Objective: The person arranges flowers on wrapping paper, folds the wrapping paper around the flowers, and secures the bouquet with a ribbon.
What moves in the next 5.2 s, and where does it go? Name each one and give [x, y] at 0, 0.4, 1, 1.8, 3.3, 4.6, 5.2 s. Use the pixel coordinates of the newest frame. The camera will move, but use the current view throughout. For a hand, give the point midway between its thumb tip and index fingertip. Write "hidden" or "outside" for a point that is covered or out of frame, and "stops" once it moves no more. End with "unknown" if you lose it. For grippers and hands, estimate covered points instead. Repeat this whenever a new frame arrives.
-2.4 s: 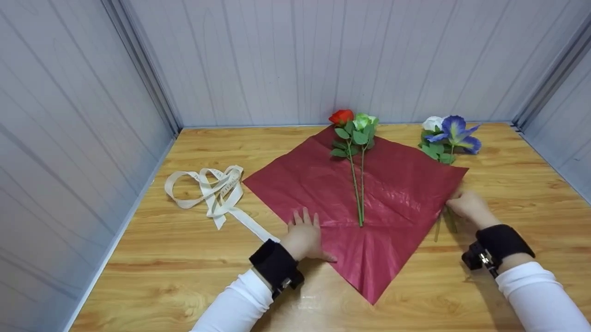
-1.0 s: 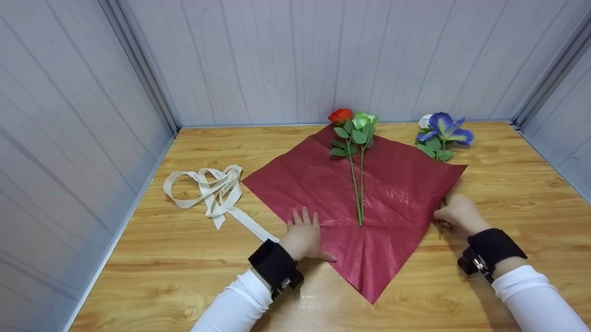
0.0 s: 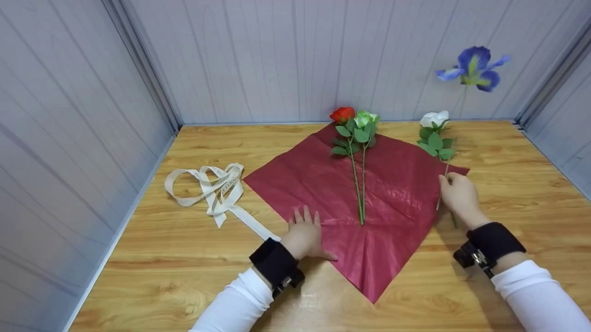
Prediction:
blue iris flower: [466, 89] [425, 73] [351, 118] [342, 137] stops
right hand: [440, 180] [410, 167] [369, 190] [363, 205] [384, 190] unknown

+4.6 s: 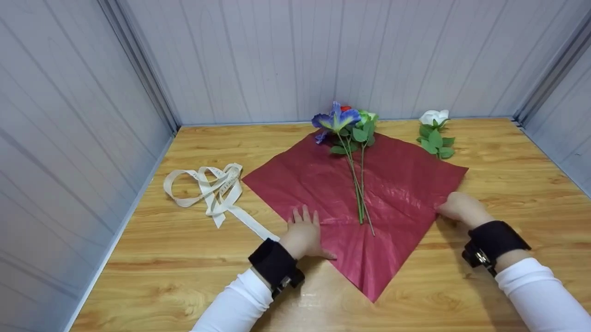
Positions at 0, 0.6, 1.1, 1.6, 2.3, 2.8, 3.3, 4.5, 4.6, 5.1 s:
white rose: hidden hidden [451, 144] [453, 123] [425, 91] [388, 99] [354, 133] [348, 140] stops

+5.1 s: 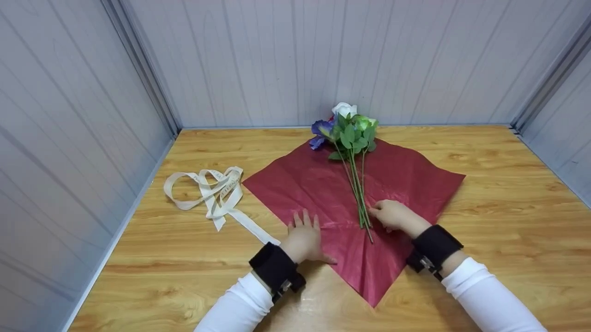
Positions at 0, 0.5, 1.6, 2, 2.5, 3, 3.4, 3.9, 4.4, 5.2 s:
right hand: [369, 213] [376, 213] [381, 257] [379, 252] [376, 250] [392, 246] [397, 242] [398, 237] [395, 228] [408, 234]

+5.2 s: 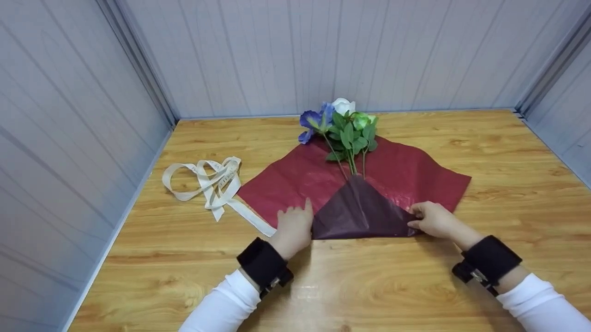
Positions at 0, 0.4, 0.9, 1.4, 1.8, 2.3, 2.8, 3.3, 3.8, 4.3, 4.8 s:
left hand: [308, 215] [358, 239] [368, 244] [359, 250] [353, 248] [353, 252] unknown
right hand: [407, 222] [405, 221] [406, 219] [392, 206] [352, 231] [345, 243] [350, 239] [349, 238] [362, 241] [392, 239] [423, 237]

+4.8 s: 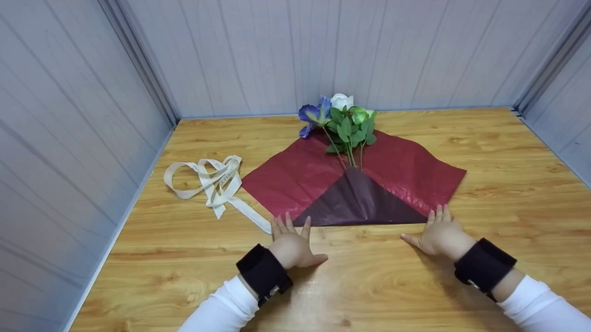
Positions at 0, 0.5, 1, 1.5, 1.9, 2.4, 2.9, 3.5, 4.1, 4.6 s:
dark red wrapping paper: [353, 179] [353, 179] [353, 179] [353, 179] [353, 178] [355, 178] [355, 177] [357, 177] [359, 175] [373, 172]
left hand: [315, 236] [309, 237] [301, 239] [266, 193] [256, 184] [263, 182] [301, 194] [339, 193] [340, 194] [366, 187]
right hand: [416, 224] [406, 218] [356, 214] [355, 214] [354, 213] [354, 213] [356, 211] [353, 214] [355, 214] [359, 214]

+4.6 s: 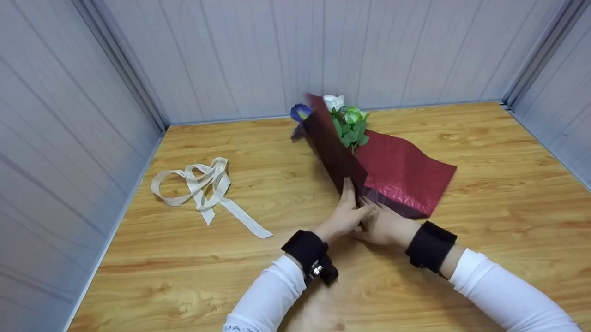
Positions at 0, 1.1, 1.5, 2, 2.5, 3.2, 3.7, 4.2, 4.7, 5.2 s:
left hand: [357, 189] [344, 208] [358, 208] [356, 202] [360, 205] [362, 226] [362, 227] [362, 226] [363, 232] [358, 220]
right hand: [351, 216] [347, 218] [351, 220] [351, 220] [353, 229] [361, 220] [375, 215] unknown

